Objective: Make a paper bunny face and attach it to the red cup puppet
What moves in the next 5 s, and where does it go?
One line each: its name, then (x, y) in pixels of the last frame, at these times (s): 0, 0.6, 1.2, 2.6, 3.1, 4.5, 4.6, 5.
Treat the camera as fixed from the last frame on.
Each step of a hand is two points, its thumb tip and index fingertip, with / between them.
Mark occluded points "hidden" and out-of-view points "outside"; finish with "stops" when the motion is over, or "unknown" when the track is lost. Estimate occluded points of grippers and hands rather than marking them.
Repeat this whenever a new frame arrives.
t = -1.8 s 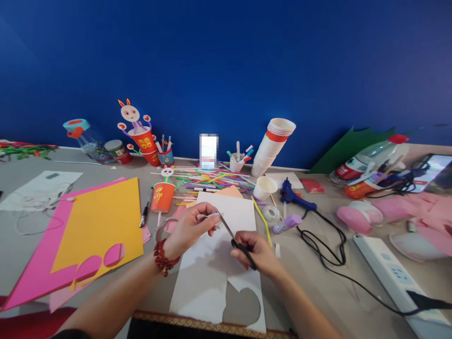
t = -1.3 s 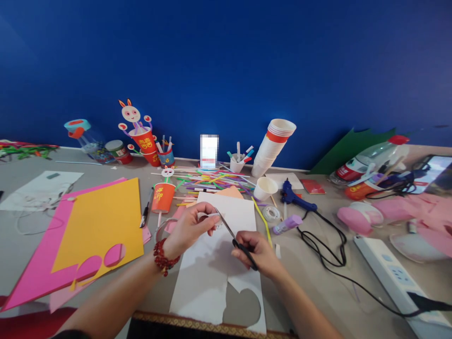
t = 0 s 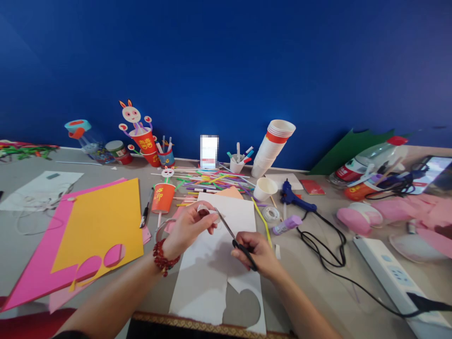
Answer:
left hand: (218, 214)/(214, 213) (217, 212)/(212, 216) (221, 216)/(214, 220) (219, 215)/(212, 218) (218, 214)/(213, 216) (218, 215)/(214, 215) (217, 215)/(213, 216) (223, 222)/(215, 225)

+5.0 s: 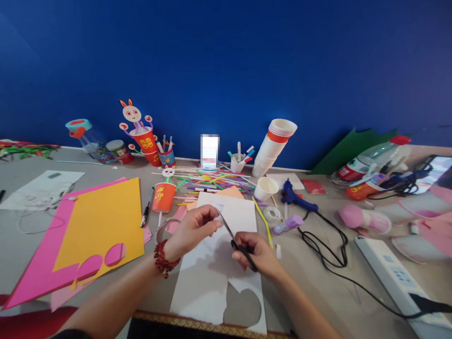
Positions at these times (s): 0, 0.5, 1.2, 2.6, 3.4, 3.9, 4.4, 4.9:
black-handled scissors: (235, 241) (235, 241) (236, 241) (237, 241) (237, 241) (237, 241) (236, 241) (244, 229)
small white paper cutout: (218, 219) (219, 220) (219, 220) (218, 219) (217, 219) (216, 218) (214, 217) (213, 210)
left hand: (224, 221)/(216, 225) (225, 222)/(216, 226) (225, 220)/(217, 225) (223, 219)/(216, 223) (221, 217)/(215, 221) (220, 216)/(215, 220) (218, 215)/(214, 218) (215, 208)/(212, 212)
right hand: (230, 256)/(242, 254) (233, 255)/(243, 255) (234, 254)/(243, 255) (233, 253)/(246, 255) (232, 253)/(246, 255) (233, 254)/(246, 255) (232, 253)/(247, 255) (240, 242)/(248, 245)

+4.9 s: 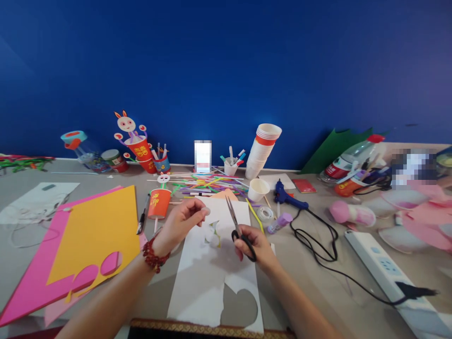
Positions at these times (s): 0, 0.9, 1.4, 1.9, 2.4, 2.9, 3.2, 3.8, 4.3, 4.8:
black-handled scissors: (237, 229) (245, 222) (240, 221) (235, 223) (230, 232) (241, 257) (254, 255) (264, 254) (268, 249) (263, 251)
small white paper cutout: (207, 212) (221, 220) hidden hidden hidden hidden hidden hidden hidden hidden
curled paper trimming: (213, 236) (213, 236) (214, 232) (207, 237) (190, 228) (139, 195) hidden hidden hidden hidden
left hand: (208, 210)/(206, 214) (221, 223)/(224, 224) (211, 222)/(216, 221) (197, 222)/(202, 224) (171, 218)/(177, 219) (149, 192)/(149, 185) (209, 236)/(215, 229) (215, 240)/(220, 227) (208, 233)/(210, 220) (209, 241)/(215, 234)
right hand: (233, 241)/(242, 245) (235, 229)/(245, 236) (231, 229)/(242, 236) (226, 232)/(231, 231) (225, 242)/(237, 243) (239, 268)/(249, 262) (255, 264)/(262, 262) (266, 261)/(271, 257) (268, 256)/(274, 256) (258, 255)/(256, 253)

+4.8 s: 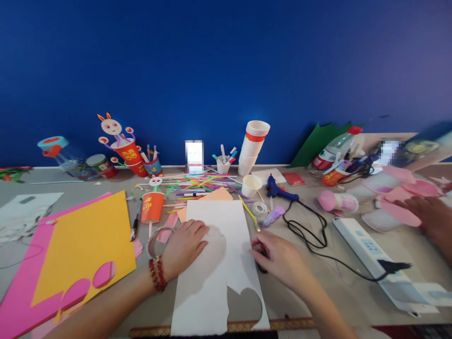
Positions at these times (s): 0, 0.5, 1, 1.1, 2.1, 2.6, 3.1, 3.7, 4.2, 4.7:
left hand: (206, 241)/(211, 234) (196, 224)/(195, 208) (197, 218)/(197, 199) (195, 215)/(197, 197) (192, 223)/(200, 208) (215, 267)/(221, 248) (213, 264)/(220, 243) (197, 210)/(201, 202) (191, 195)/(195, 196) (192, 182)/(195, 183)
right hand: (254, 250)/(252, 248) (228, 237)/(224, 225) (227, 236)/(223, 230) (227, 237)/(223, 230) (227, 245)/(222, 238) (227, 245)/(222, 237) stops

